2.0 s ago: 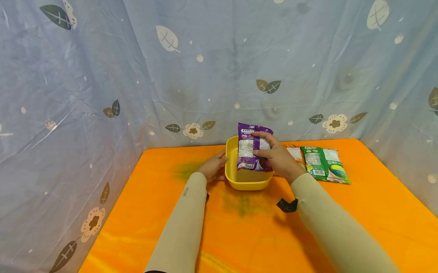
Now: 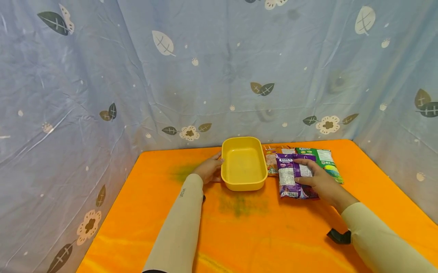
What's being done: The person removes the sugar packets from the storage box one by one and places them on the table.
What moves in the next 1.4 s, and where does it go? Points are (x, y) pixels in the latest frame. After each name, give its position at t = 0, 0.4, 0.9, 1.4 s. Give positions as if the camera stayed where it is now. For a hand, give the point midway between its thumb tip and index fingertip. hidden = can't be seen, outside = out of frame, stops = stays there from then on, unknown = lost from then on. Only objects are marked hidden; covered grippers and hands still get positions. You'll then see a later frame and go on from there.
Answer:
purple candy packet: (298, 177) (292, 191) (290, 195) (292, 195)
right hand: (297, 168) (290, 182) (288, 186) (298, 186)

